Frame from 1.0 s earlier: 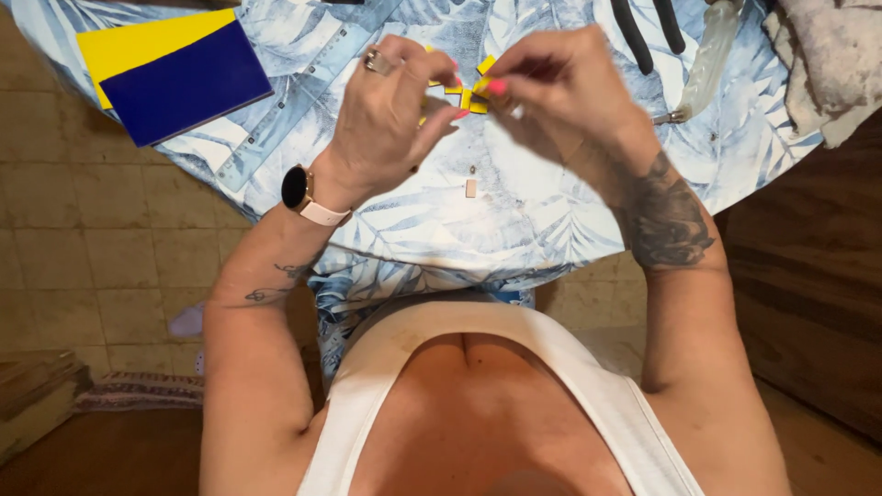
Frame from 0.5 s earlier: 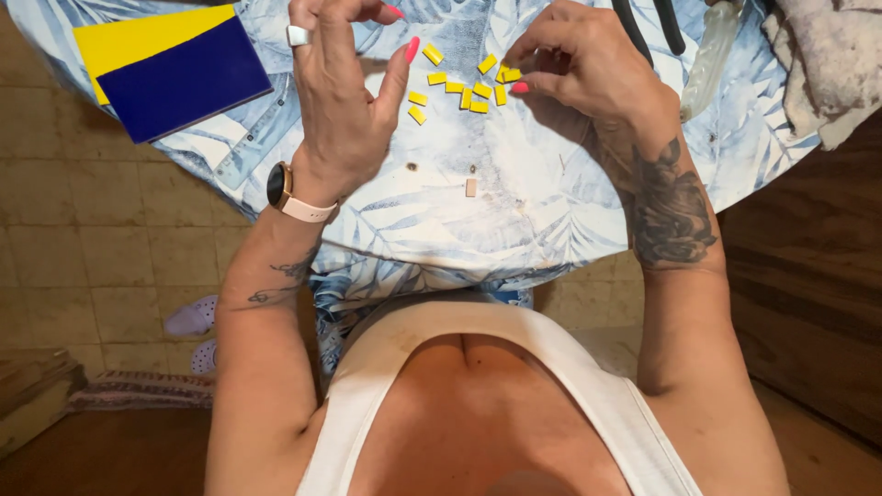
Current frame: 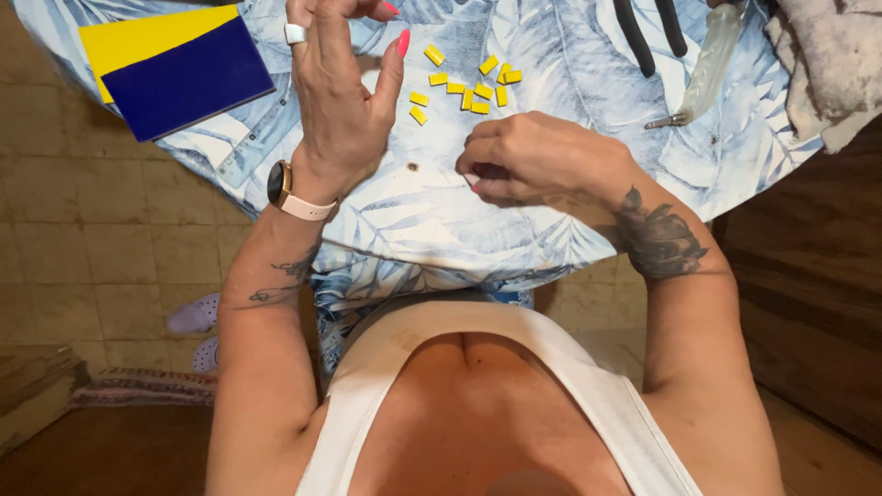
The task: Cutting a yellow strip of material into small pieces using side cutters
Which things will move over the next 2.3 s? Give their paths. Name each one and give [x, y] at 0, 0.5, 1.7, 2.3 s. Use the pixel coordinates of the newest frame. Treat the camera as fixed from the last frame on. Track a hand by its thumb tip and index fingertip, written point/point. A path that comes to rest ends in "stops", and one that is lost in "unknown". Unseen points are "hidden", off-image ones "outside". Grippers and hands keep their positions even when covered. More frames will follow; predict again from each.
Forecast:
small yellow tile piece with a pale back: [471, 179] [503, 42] [469, 85] [490, 73]
left hand: [390, 39]/[374, 2] [392, 42]/outside [472, 90]/[473, 70] [480, 107]/[487, 89]
right hand: [477, 190]/[468, 174] [512, 40]/[502, 37] [485, 73]/[474, 80] [476, 101]/[492, 102]

